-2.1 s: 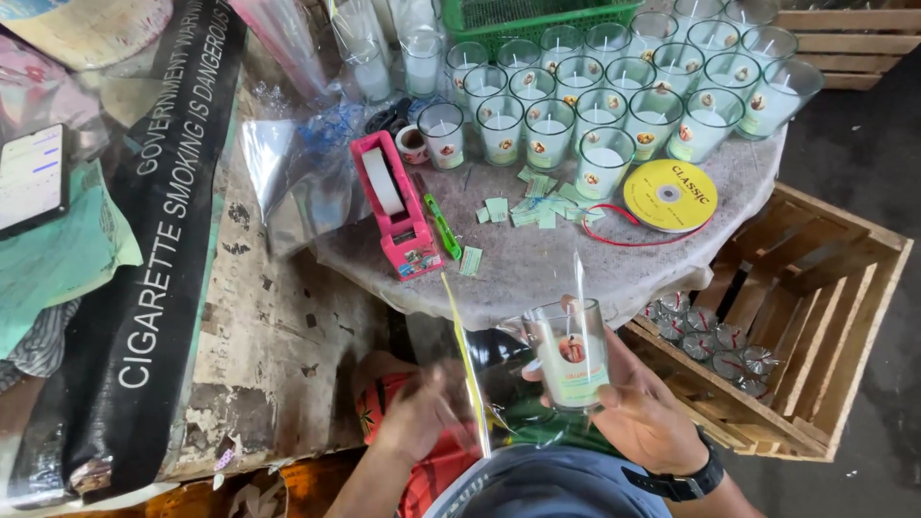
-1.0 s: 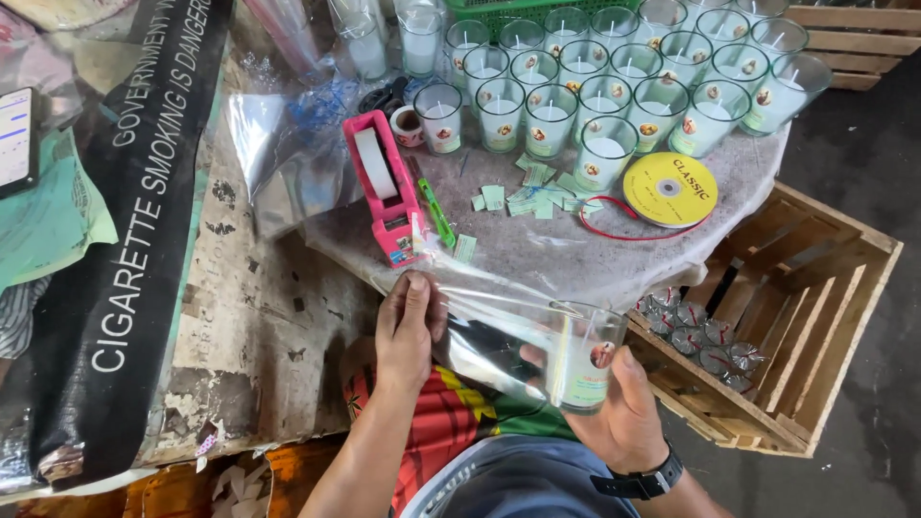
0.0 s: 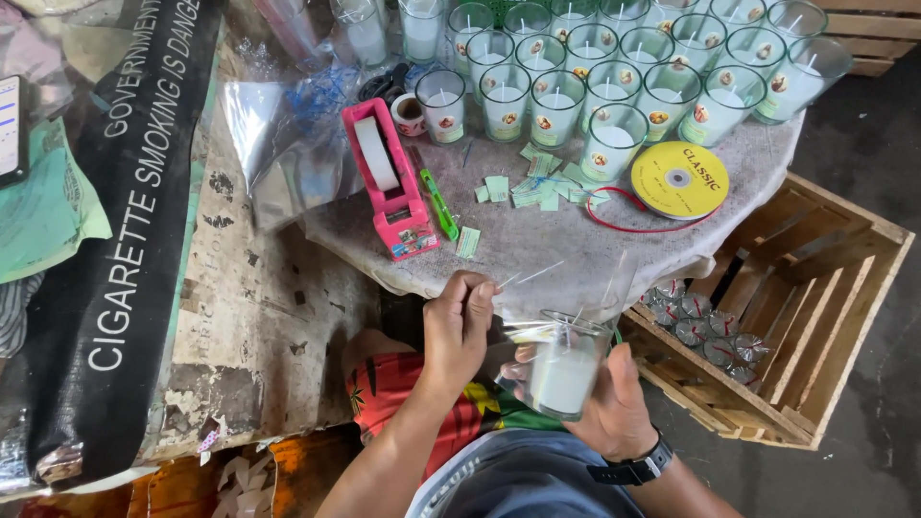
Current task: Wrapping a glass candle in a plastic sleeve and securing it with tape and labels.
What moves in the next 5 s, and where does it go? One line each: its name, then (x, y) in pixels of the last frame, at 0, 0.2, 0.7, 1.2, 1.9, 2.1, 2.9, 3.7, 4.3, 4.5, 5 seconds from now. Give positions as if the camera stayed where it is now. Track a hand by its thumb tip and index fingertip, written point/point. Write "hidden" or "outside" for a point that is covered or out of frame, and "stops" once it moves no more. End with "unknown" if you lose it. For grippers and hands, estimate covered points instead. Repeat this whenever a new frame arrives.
white candle in labeled glass: (566, 368) (566, 375) (565, 363) (572, 353) (586, 339) (583, 331) (512, 264) (473, 245) (531, 297) (535, 310) (569, 322)
clear plastic sleeve: (564, 325) (566, 326) (573, 318) (580, 307) (583, 294) (588, 289) (520, 227) (482, 210) (530, 255) (534, 263) (573, 270)
left hand: (486, 287)/(494, 295) (502, 290)/(501, 284) (515, 287)/(516, 272) (529, 297)/(535, 281) (570, 354)/(538, 356) (568, 346)/(537, 355) (390, 198)/(373, 213) (408, 231)/(407, 236) (445, 302)/(445, 317) (512, 330)/(484, 335) (531, 325)/(484, 319)
right hand: (624, 348)/(542, 335) (613, 357)/(532, 329) (607, 354)/(548, 316) (587, 357)/(556, 311) (628, 327)/(575, 304) (607, 333)/(567, 290) (526, 268)/(485, 246) (464, 242)/(453, 212) (524, 319)/(508, 272) (521, 339)/(523, 260) (581, 334)/(536, 295)

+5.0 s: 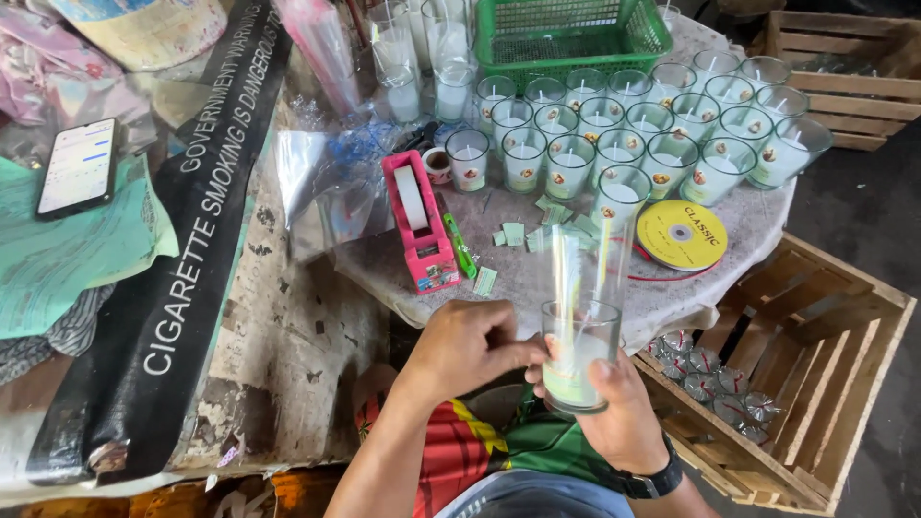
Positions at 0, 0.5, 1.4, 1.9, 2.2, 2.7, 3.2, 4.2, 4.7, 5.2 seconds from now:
white candle in labeled glass: (580, 357) (590, 362) (599, 354) (591, 294) (585, 285) (585, 283) (585, 283) (585, 283) (585, 283) (590, 273)
clear plastic sleeve: (584, 309) (594, 318) (581, 346) (582, 300) (580, 293) (581, 289) (581, 289) (581, 289) (581, 289) (588, 279)
left hand: (546, 356)/(503, 349) (591, 448)/(579, 349) (589, 367)/(593, 314) (583, 325)/(556, 279) (568, 330)/(547, 292) (480, 299)/(461, 277) (428, 227)/(427, 236) (420, 282)/(412, 281) (537, 283)/(549, 286) (579, 268)/(589, 277)
right hand: (592, 365)/(550, 331) (560, 443)/(604, 355) (660, 339)/(618, 300) (598, 309)/(612, 256) (580, 290)/(572, 272) (590, 302)/(590, 282) (450, 342)/(437, 309) (448, 346)/(442, 312) (571, 294)/(606, 248) (575, 302)/(610, 233)

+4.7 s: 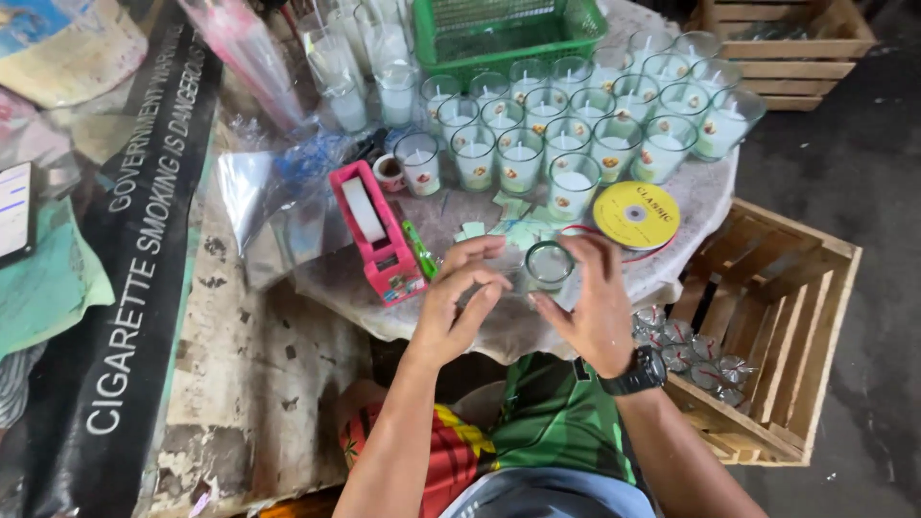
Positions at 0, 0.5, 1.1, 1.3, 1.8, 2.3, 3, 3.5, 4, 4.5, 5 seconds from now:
left hand: (495, 286)/(508, 286) (535, 264)/(546, 272) (555, 259)/(545, 257) (556, 257)/(541, 256) (538, 223)/(519, 225) (366, 241)/(356, 253) (381, 288)/(373, 294) (472, 280)/(470, 282) (549, 240)/(545, 236) (549, 234)/(541, 233) (542, 227)/(536, 225)
right hand: (534, 290)/(562, 241) (538, 298)/(564, 225) (547, 279)/(567, 218) (544, 279)/(564, 221) (540, 281)/(552, 241) (453, 337)/(447, 302) (409, 358)/(391, 315) (564, 288)/(581, 245) (568, 245)/(576, 209) (553, 254)/(560, 208) (555, 254)/(555, 233)

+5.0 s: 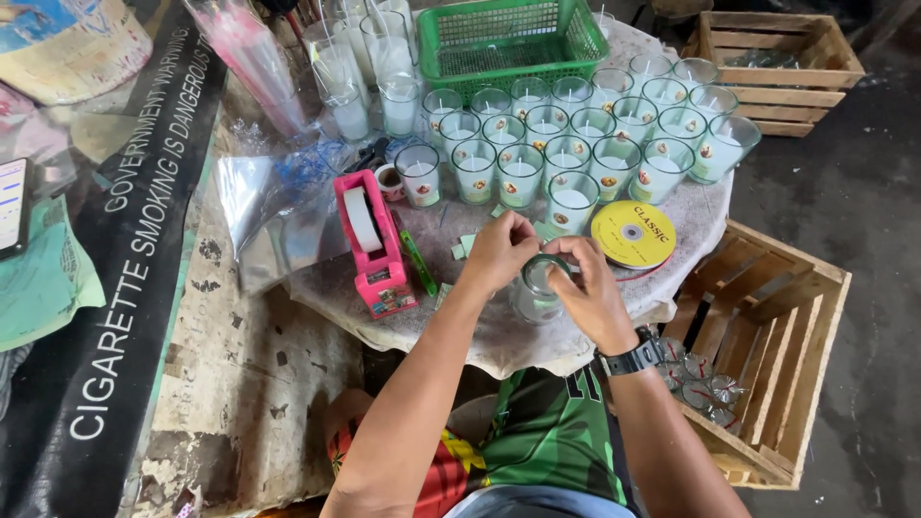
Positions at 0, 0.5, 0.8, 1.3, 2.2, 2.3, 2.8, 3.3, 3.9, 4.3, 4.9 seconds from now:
white candle in labeled glass: (541, 288) (540, 285) (540, 281) (524, 280) (524, 280) (524, 280) (524, 280) (528, 273) stops
left hand: (538, 242)/(532, 240) (558, 308)/(530, 247) (521, 296)/(517, 247) (415, 264)/(398, 244) (382, 301)/(386, 301) (380, 303)/(382, 302) (443, 311)/(449, 309) (510, 268)/(534, 271) (533, 252)/(531, 251) (532, 248)/(527, 244) (539, 280)/(529, 258)
right hand: (551, 269)/(551, 249) (560, 258)/(546, 247) (571, 277)/(555, 243) (507, 339)/(534, 288) (400, 372)/(390, 323) (400, 374)/(388, 327) (560, 300)/(558, 269) (520, 308)/(540, 266) (525, 283)/(545, 273) (524, 284)/(544, 260) (533, 292)/(521, 241)

